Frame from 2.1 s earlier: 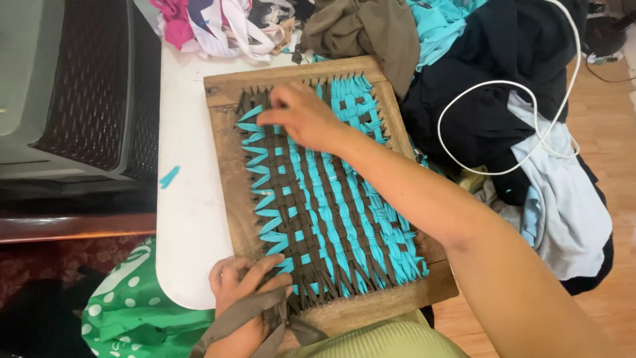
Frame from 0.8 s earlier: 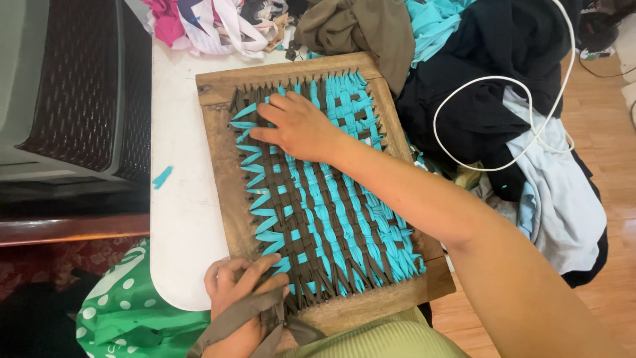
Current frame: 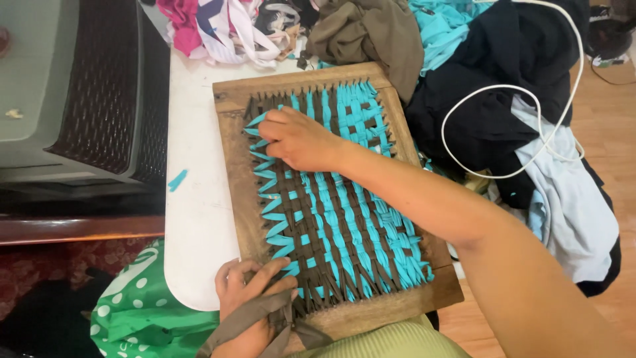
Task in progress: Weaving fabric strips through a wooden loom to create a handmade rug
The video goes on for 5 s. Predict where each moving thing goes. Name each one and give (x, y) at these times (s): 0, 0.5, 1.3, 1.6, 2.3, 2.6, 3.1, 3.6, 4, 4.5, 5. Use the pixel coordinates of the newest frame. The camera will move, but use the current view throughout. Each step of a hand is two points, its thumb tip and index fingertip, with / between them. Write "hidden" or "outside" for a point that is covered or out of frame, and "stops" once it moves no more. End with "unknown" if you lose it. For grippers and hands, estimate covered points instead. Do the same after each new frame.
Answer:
brown fabric strip: (258, 311) (261, 310) (258, 308) (260, 309) (259, 309) (260, 309) (260, 310) (259, 310) (245, 317) (212, 341) (225, 294)
left hand: (293, 298)/(297, 284) (296, 297)/(296, 287) (291, 296)/(295, 285) (294, 296)/(296, 286) (292, 297)/(294, 287) (295, 297)/(296, 287) (294, 295)/(292, 287) (290, 298)/(293, 288) (284, 295)/(284, 287) (302, 302)/(290, 251) (262, 229)/(263, 202)
right hand: (277, 153)/(280, 154) (269, 164)/(273, 154) (275, 159)/(267, 160) (276, 163)/(281, 167) (286, 166)/(272, 170) (277, 173)/(278, 172) (281, 177)/(265, 180) (275, 198)/(276, 200) (302, 233)/(284, 235) (269, 310)/(235, 279) (243, 302)/(223, 281)

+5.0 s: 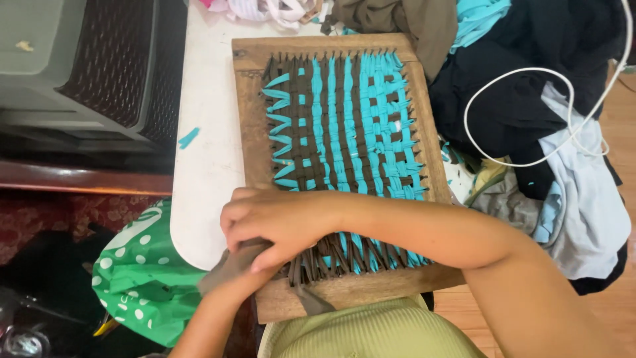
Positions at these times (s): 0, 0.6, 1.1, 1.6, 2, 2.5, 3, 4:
brown fabric strip: (238, 264) (310, 172) (343, 137) (289, 153) (297, 147) (286, 157) (270, 162) (293, 165)
left hand: (282, 201)/(281, 174) (310, 250)/(292, 255) (301, 255)/(292, 243) (295, 274)/(292, 272) (308, 266)/(291, 271) (310, 265)/(293, 273) (303, 282)/(277, 242) (299, 303)/(292, 280)
right hand: (256, 273)/(236, 250) (312, 88)/(284, 52) (384, 47)/(367, 40) (340, 29)/(304, 28) (333, 7)/(308, 5) (289, 16)/(272, 16) (273, 42)/(256, 39) (308, 35)/(295, 30)

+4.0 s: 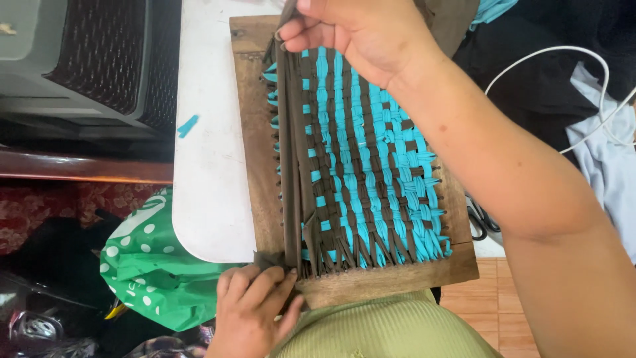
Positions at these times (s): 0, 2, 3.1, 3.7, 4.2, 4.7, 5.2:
brown fabric strip: (291, 154) (284, 250) (301, 279) stops
left hand: (300, 297)/(293, 273) (298, 280)/(296, 246) (294, 272)/(303, 255) (294, 275)/(301, 256) (293, 279)/(298, 261) stops
right hand: (306, 5)/outside (287, 320)/(284, 324) (309, 244)/(306, 230) (309, 242)/(311, 229) (304, 235)/(310, 235) stops

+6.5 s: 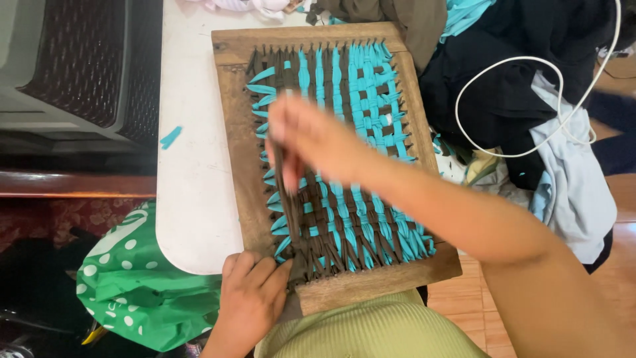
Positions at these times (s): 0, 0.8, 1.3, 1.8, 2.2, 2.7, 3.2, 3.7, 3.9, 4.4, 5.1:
brown fabric strip: (291, 209) (307, 145) (303, 156) (324, 155) (269, 188) (268, 203) (272, 201) (304, 178) (304, 176) (335, 166) (364, 155)
left hand: (287, 280)/(292, 257) (283, 274)/(283, 261) (295, 209)/(280, 215) (290, 225)/(283, 226) (293, 216)/(293, 219) (284, 201)/(280, 215) (270, 192)/(274, 188) (289, 138)/(282, 140) (286, 168)/(269, 168) (318, 226)/(315, 218) (296, 232)/(297, 206)
right hand: (273, 125)/(278, 131) outside/(320, 4) (287, 6)/(283, 11) (358, 44)/(352, 23) (314, 105)/(302, 69) (301, 234)/(305, 226) (315, 231)/(317, 233) (308, 221)/(301, 220) (309, 197)/(296, 196) (366, 136)/(349, 131) (436, 66)/(419, 42)

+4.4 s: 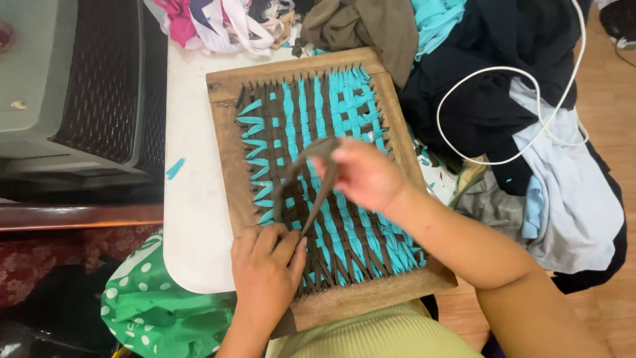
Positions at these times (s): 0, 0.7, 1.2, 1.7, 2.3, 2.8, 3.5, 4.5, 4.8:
brown fabric strip: (310, 184) (325, 173) (302, 244) (278, 317) (287, 272) (289, 277) (291, 276) (293, 275) (290, 280)
left hand: (301, 240)/(298, 233) (277, 247)/(278, 223) (295, 256)/(273, 268) (281, 270)/(281, 263) (274, 275)/(279, 252) (274, 282)/(280, 262) (278, 283)/(282, 263) stops
right hand: (336, 155)/(320, 151) (377, 89)/(359, 71) (238, 269)/(240, 256) (266, 287)/(252, 283) (296, 244)/(290, 244) (288, 242)/(284, 230) (290, 245)/(287, 240) (295, 238)/(291, 231) (290, 248)/(280, 242)

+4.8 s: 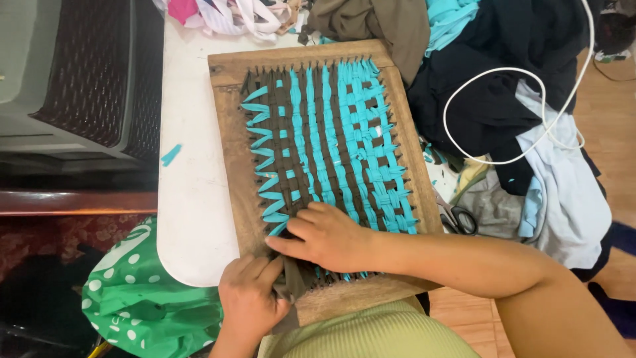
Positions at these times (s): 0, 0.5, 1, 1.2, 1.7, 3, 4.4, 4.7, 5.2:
brown fabric strip: (293, 276) (299, 277) (292, 272) (291, 271) (287, 275) (288, 267) (291, 262) (293, 263) (286, 275)
left hand: (282, 283)/(285, 259) (284, 276)/(287, 245) (286, 271)/(285, 257) (285, 271)/(284, 261) (286, 273)/(283, 259) (288, 275)/(272, 242) (299, 285)/(278, 238) (299, 284)/(278, 241) (274, 258)/(271, 243)
right hand: (293, 244)/(283, 237) (329, 259)/(324, 262) (293, 241)/(294, 240) (292, 244)/(292, 232) (290, 236)/(294, 233) (293, 239)/(293, 231) (294, 233)/(302, 231) (293, 233)/(289, 231) (291, 243)/(290, 237)

